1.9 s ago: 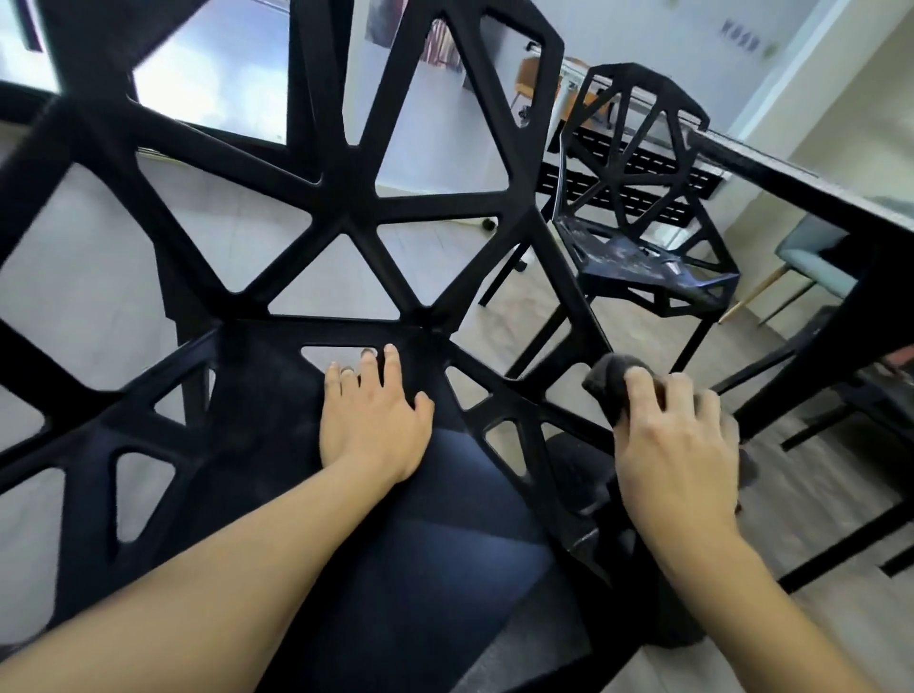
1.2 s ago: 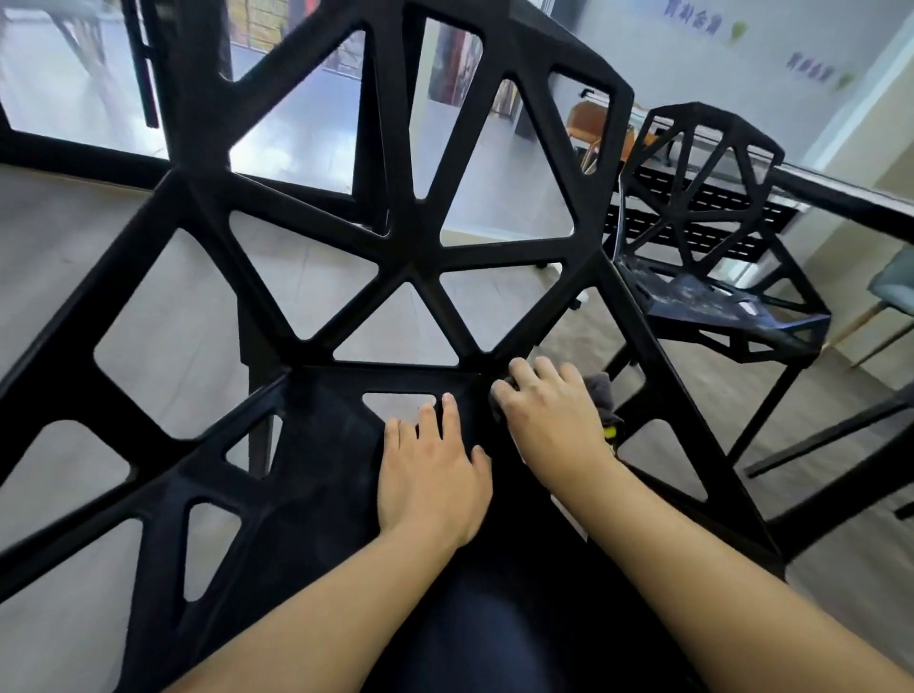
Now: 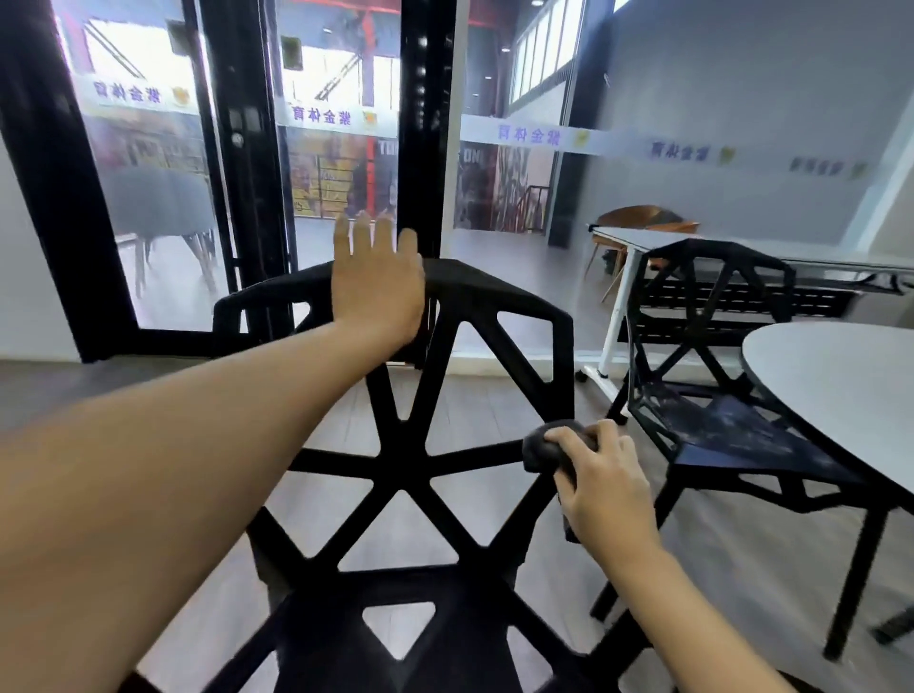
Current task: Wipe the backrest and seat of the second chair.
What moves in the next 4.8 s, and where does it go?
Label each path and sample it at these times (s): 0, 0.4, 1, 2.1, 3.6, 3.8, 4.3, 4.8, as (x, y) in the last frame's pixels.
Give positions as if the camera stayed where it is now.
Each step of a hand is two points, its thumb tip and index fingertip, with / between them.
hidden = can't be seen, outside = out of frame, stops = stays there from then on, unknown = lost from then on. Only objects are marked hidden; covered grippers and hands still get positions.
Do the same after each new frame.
dark grey cleaning cloth: (554, 446) (479, 256) (510, 367) (497, 430) (561, 471) (557, 410) (511, 553) (501, 583)
left hand: (402, 275)/(401, 240) (394, 266)/(390, 256) (391, 261)/(387, 252) (391, 267)/(384, 257) (430, 415)/(403, 378) (431, 415)/(406, 380) (421, 420)/(402, 389) (420, 427)/(402, 391)
right hand: (554, 471)/(552, 441) (484, 277)/(487, 232) (511, 370)/(518, 338) (504, 443)/(501, 414) (558, 493)/(535, 461) (583, 431)/(579, 400) (512, 571)/(507, 539) (475, 583)/(485, 566)

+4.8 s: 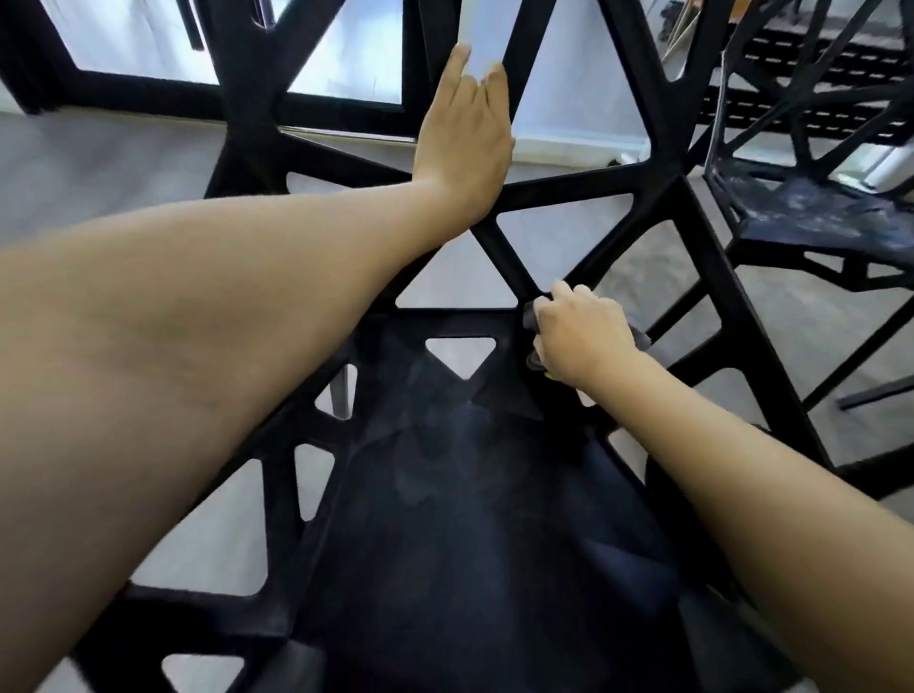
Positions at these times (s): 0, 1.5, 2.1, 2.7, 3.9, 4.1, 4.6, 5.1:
dark grey cleaning cloth: (564, 326) (518, 380) (593, 321) (438, 316) (560, 476) (565, 497) (668, 453) (569, 394)
left hand: (488, 152)/(467, 98) (327, 429)/(333, 377) (333, 424)/(356, 383) (319, 425)/(342, 386) (201, 413)/(225, 371) (202, 401)/(226, 365) (465, 506)/(467, 436) (465, 501)/(469, 431)
right hand: (538, 325)/(547, 312) (466, 383)/(464, 363) (547, 315)/(546, 321) (417, 307)/(435, 305) (543, 512)/(551, 468) (531, 525)/(542, 483) (664, 475)/(681, 444) (543, 426)/(547, 393)

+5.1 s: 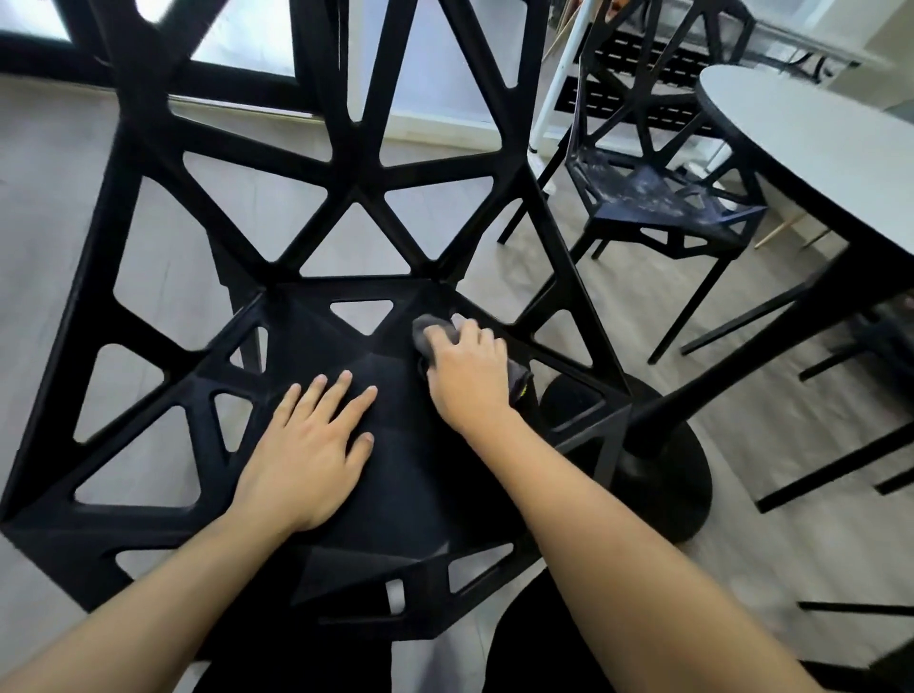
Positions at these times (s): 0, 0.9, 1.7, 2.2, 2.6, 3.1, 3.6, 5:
dark grey cleaning cloth: (454, 347) (566, 273) (568, 283) (484, 338) (474, 321) (432, 289) (552, 391) (311, 541)
left hand: (366, 431)/(370, 381) (369, 427)/(370, 377) (377, 430)/(373, 379) (377, 426)/(373, 375) (377, 420)/(375, 371) (375, 414)/(371, 367) (361, 413)/(369, 375) (103, 390)/(78, 330)
right hand: (435, 374)/(436, 347) (559, 300)/(566, 258) (573, 300)/(589, 263) (485, 357)/(483, 327) (487, 342)/(484, 329) (439, 301)/(437, 280) (555, 412)/(562, 381) (300, 575)/(304, 512)

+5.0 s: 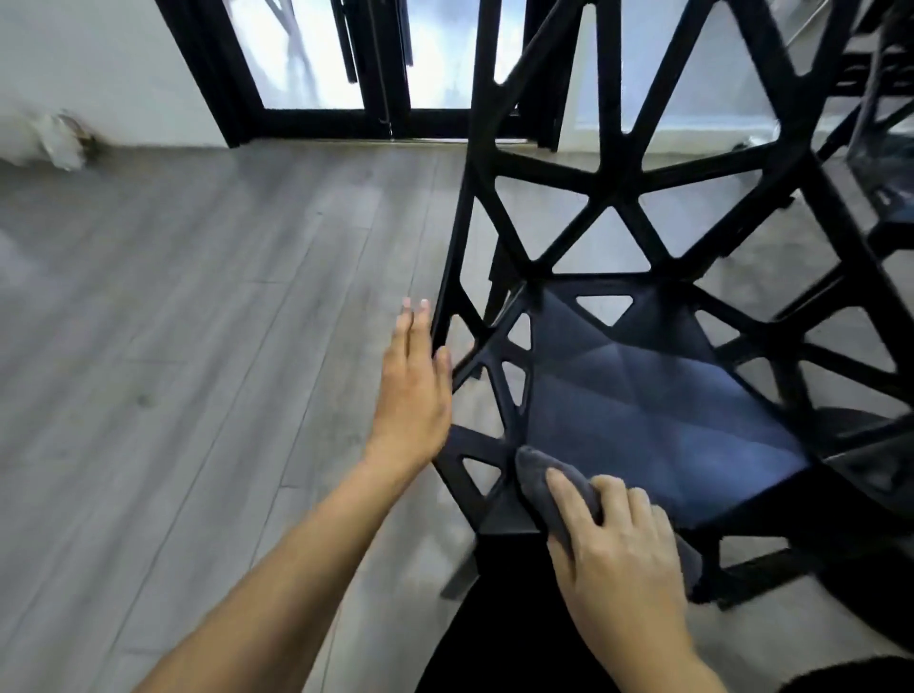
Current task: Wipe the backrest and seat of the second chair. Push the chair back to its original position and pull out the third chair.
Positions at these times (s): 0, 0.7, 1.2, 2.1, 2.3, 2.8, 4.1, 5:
dark grey cleaning cloth: (571, 500) (494, 398) (539, 362) (503, 413) (512, 455) (745, 482) hidden outside
left hand: (441, 351)/(428, 308) (432, 340)/(441, 327) (432, 338)/(434, 321) (436, 339)/(428, 334) (433, 344)/(426, 350) (419, 422)/(413, 424) unknown
right hand: (563, 524)/(564, 475) (480, 412)/(490, 381) (533, 382)/(540, 353) (503, 434)/(516, 416) (527, 483)/(525, 447) (744, 518)/(768, 487) unknown

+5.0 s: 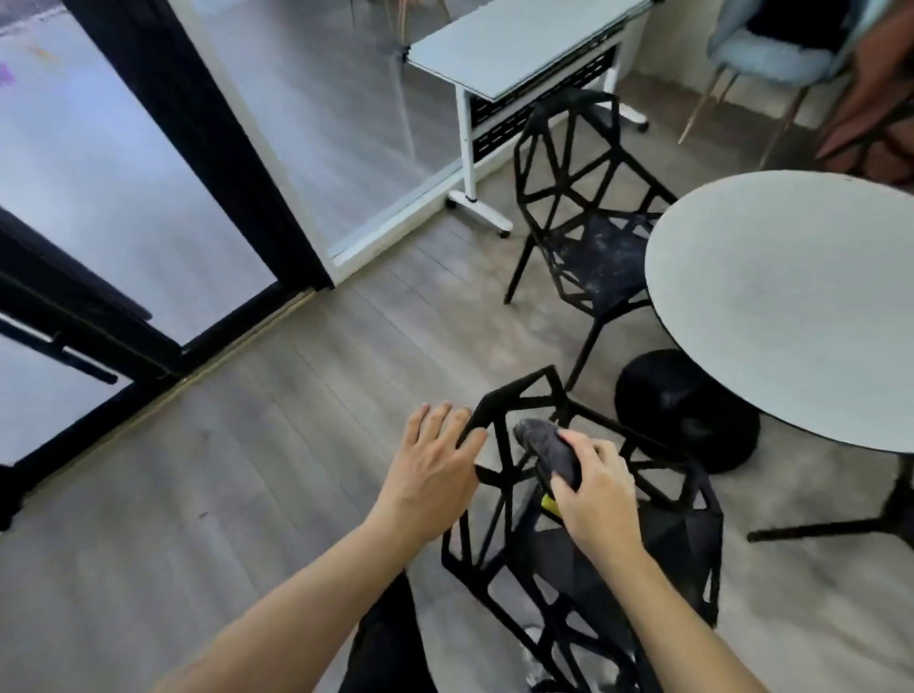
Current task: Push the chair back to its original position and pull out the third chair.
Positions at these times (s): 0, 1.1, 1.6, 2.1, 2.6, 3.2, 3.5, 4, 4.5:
dark grey cleaning cloth: (551, 454) (472, 510) (456, 635) outside outside outside (553, 536) (478, 365) (563, 234)
black geometric lattice chair: (571, 536) (560, 507) (536, 542) (586, 608) (634, 628) (668, 593) stops
left hand: (462, 470)/(474, 439) (473, 414)/(501, 408) (410, 514)/(423, 496) outside/(481, 667) outside (507, 671)/(534, 638) (395, 502)/(422, 465) (374, 354)/(390, 331) (473, 224)/(484, 211)
right hand: (555, 480)/(562, 435) (433, 525)/(462, 495) (413, 678)/(439, 621) outside outside outside (536, 568)/(573, 521) (471, 394)/(489, 347) (554, 256)/(573, 218)

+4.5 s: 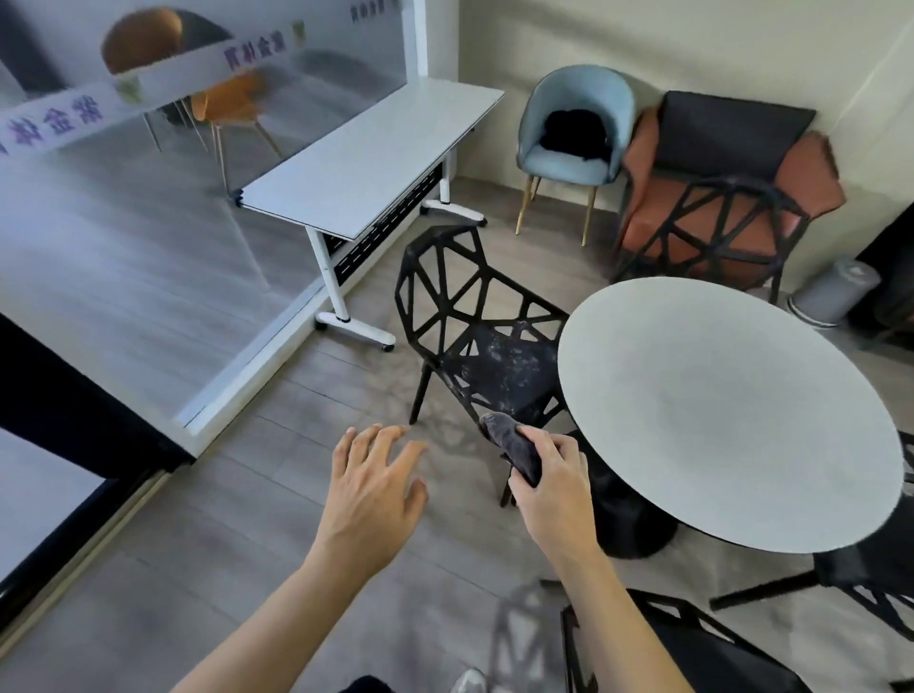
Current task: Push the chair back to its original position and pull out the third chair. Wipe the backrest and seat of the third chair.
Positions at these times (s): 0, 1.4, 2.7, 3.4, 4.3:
dark grey cleaning cloth: (517, 447) (516, 293) (548, 330) (527, 366) (507, 257)
dusty black geometric lattice chair: (478, 336) (466, 339) (475, 316) (479, 327) (479, 328)
left hand: (418, 482)/(423, 454) (434, 331)/(423, 311) (435, 277)/(437, 273) (444, 270)/(446, 268) (457, 224)/(462, 216)
right hand: (514, 475)/(522, 428) (519, 302)/(518, 290) (546, 331)/(553, 328) (522, 367)/(533, 366) (502, 264)/(511, 248)

